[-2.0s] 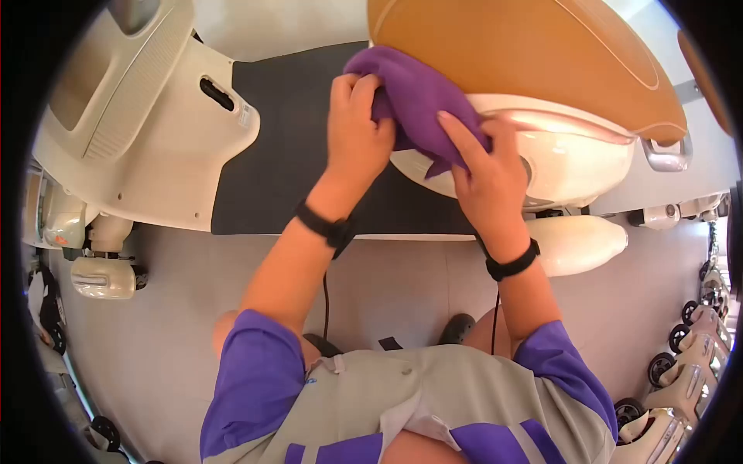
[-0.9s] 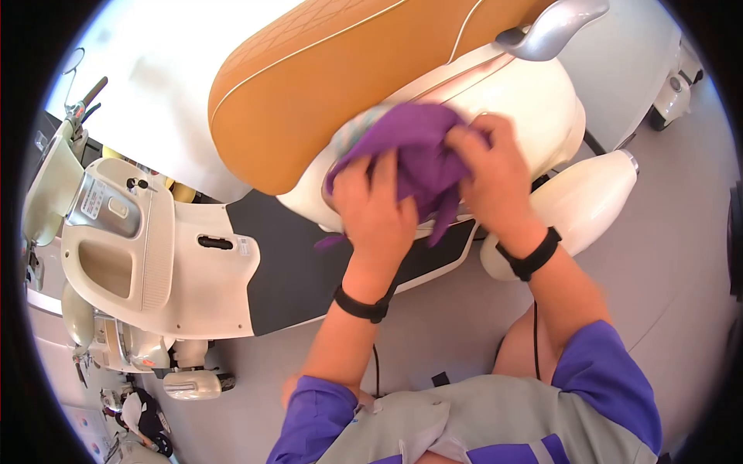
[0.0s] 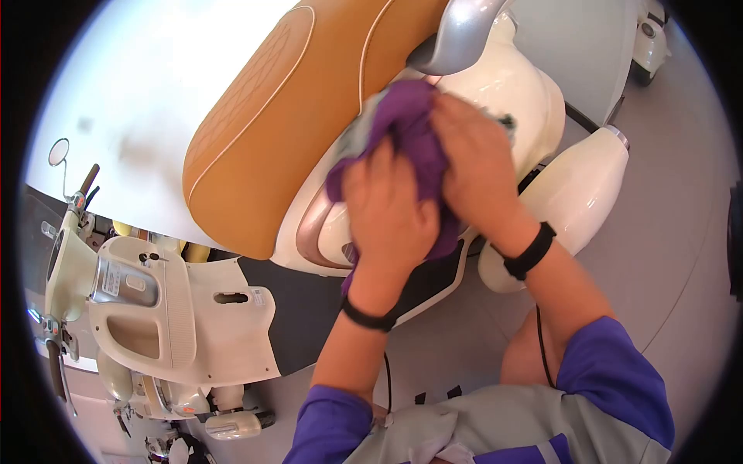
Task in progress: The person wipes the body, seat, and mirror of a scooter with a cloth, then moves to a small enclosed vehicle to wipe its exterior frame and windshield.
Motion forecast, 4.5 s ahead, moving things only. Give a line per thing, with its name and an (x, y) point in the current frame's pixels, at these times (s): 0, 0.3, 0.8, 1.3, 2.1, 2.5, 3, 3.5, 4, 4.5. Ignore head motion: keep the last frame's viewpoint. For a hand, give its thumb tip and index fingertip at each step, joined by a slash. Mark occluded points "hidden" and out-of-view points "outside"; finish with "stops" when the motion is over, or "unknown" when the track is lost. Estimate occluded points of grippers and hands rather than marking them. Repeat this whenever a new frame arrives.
purple and pale striped cloth bundle: (401, 145) (457, 116) (335, 272) (389, 177) (369, 186) (330, 234) (339, 272) (428, 184) (398, 257) (431, 238)
left hand: (414, 197)/(401, 154) (465, 173)/(463, 128) (347, 284)/(327, 268) (395, 236)/(370, 199) (396, 228)/(361, 199) (355, 262)/(330, 248) (356, 282)/(330, 275) (427, 219)/(423, 198) (394, 277)/(398, 251) (433, 261)/(440, 252)
right hand: (448, 149)/(431, 110) (498, 123)/(506, 80) (368, 288)/(339, 280) (444, 164)/(415, 108) (403, 174)/(400, 133) (346, 245)/(319, 215) (360, 287)/(337, 282) (441, 184)/(434, 153) (427, 266)/(408, 259) (458, 238)/(454, 220)

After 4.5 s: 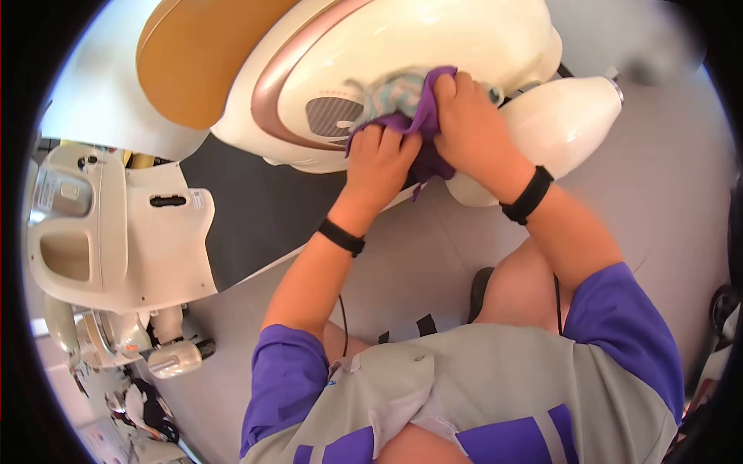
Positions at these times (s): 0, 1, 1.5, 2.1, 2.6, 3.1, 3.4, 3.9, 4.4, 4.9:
purple and pale striped cloth bundle: (412, 114) (377, 26) (259, 124) (228, 151) (206, 149) (223, 145) (273, 116) (186, 132) outside outside
left hand: (410, 141)/(420, 131) (379, 55)/(365, 22) (268, 125)/(225, 132) (230, 149)/(228, 137) (199, 136)/(193, 117) (227, 136)/(207, 135) (291, 139)/(273, 124) (203, 126)/(174, 133) outside (266, 5)/outside
right hand: (443, 120)/(444, 96) (427, 49)/(410, 4) (308, 145)/(261, 133) (259, 170)/(223, 168) (223, 167)/(191, 162) (261, 157)/(234, 158) (318, 128)/(283, 115) (201, 156)/(177, 153) (372, 2)/outside (344, 24)/outside

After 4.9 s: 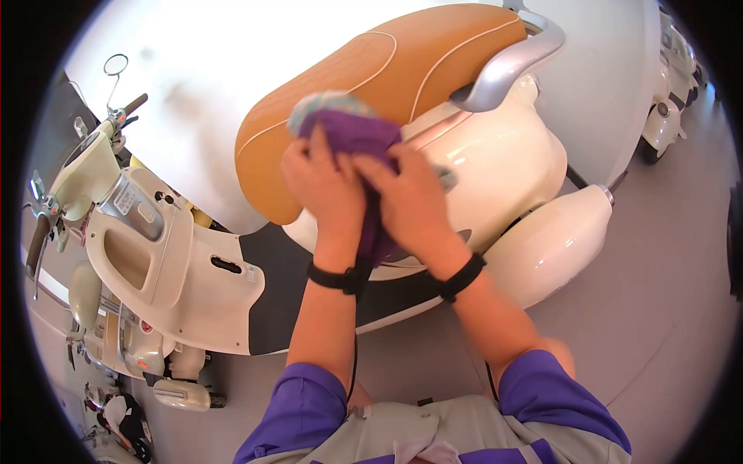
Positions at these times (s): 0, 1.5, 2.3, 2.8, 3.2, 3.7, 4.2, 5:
purple and pale striped cloth bundle: (358, 145) (456, 242) (568, 205) (560, 207) (528, 223) (498, 276) (599, 203) (525, 242)
left hand: (336, 154)/(317, 123) (437, 263)/(443, 237) (572, 221)/(562, 194) (560, 214)/(547, 202) (535, 243)/(520, 221) (478, 291)/(472, 280) (602, 212)/(601, 184) (529, 279)/(517, 240)
right hand: (383, 182)/(361, 158) (475, 256)/(469, 228) (580, 211)/(572, 192) (572, 202)/(564, 186) (541, 230)/(533, 212) (477, 283)/(470, 273) (606, 199)/(603, 180) (539, 249)/(526, 230)

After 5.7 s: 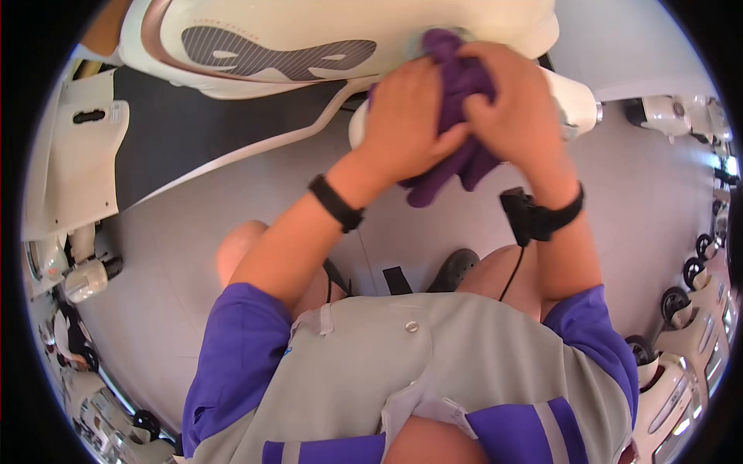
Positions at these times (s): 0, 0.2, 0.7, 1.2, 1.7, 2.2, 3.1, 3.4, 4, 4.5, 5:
purple and pale striped cloth bundle: (456, 99) (487, 100) (388, 126) (381, 134) (512, 105) (552, 133) (581, 128) (552, 93) (449, 70) outside outside
left hand: (458, 132)/(436, 67) (487, 123)/(466, 63) (360, 125)/(351, 101) (383, 151)/(377, 124) (492, 150)/(504, 105) (509, 155)/(537, 133) (570, 164)/(583, 153) (497, 119)/(527, 83) (395, 86)/(417, 43) outside (415, 1)/outside
right hand: (476, 93)/(464, 58) (515, 90)/(506, 53) (365, 129)/(363, 99) (370, 155)/(349, 129) (538, 124)/(554, 90) (563, 149)/(584, 141) (577, 139)/(584, 127) (554, 112)/(577, 84) (474, 65)/(474, 34) outside outside

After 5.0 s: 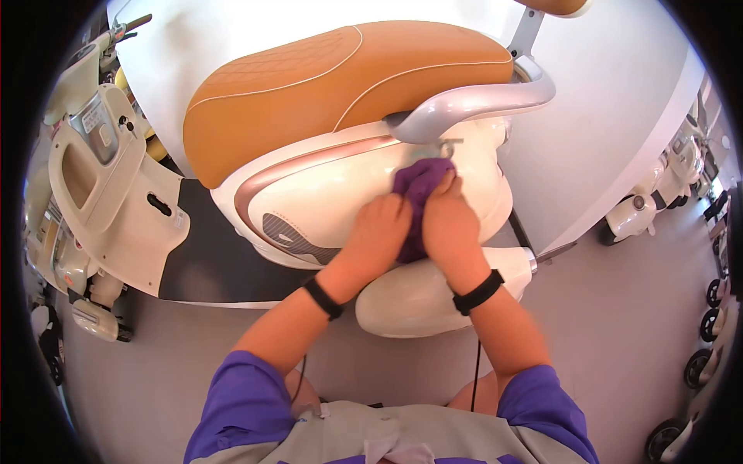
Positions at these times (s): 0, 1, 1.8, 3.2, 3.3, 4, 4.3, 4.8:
purple and pale striped cloth bundle: (420, 186) (491, 115) (495, 78) outside outside outside outside outside
left hand: (396, 227)/(405, 203) (476, 137)/(480, 84) (499, 110)/(492, 103) outside outside outside outside outside
right hand: (438, 198)/(454, 175) (533, 108)/(515, 76) (525, 92)/(517, 76) outside outside outside outside outside

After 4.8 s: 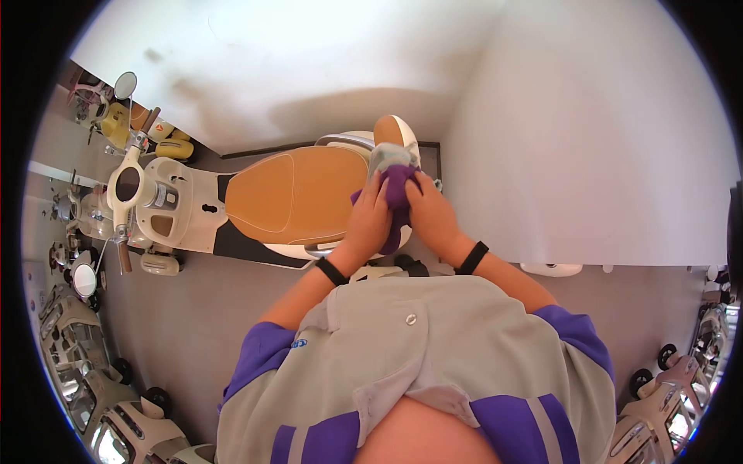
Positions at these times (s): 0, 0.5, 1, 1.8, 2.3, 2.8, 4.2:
purple and pale striped cloth bundle: (395, 180) (402, 151) (400, 186) (386, 175) (389, 156) (391, 157) (368, 190)
left hand: (386, 206)/(388, 178) (402, 119)/(398, 118) (384, 209)/(391, 188) (377, 220)/(371, 209) (393, 171)/(385, 158) (378, 141)/(369, 137) (367, 214)/(365, 209)
right hand: (414, 201)/(407, 180) (412, 120)/(403, 109) (409, 216)/(416, 178) (381, 204)/(370, 196) (399, 156)/(382, 147) (379, 116)/(372, 115) (370, 185)/(359, 182)

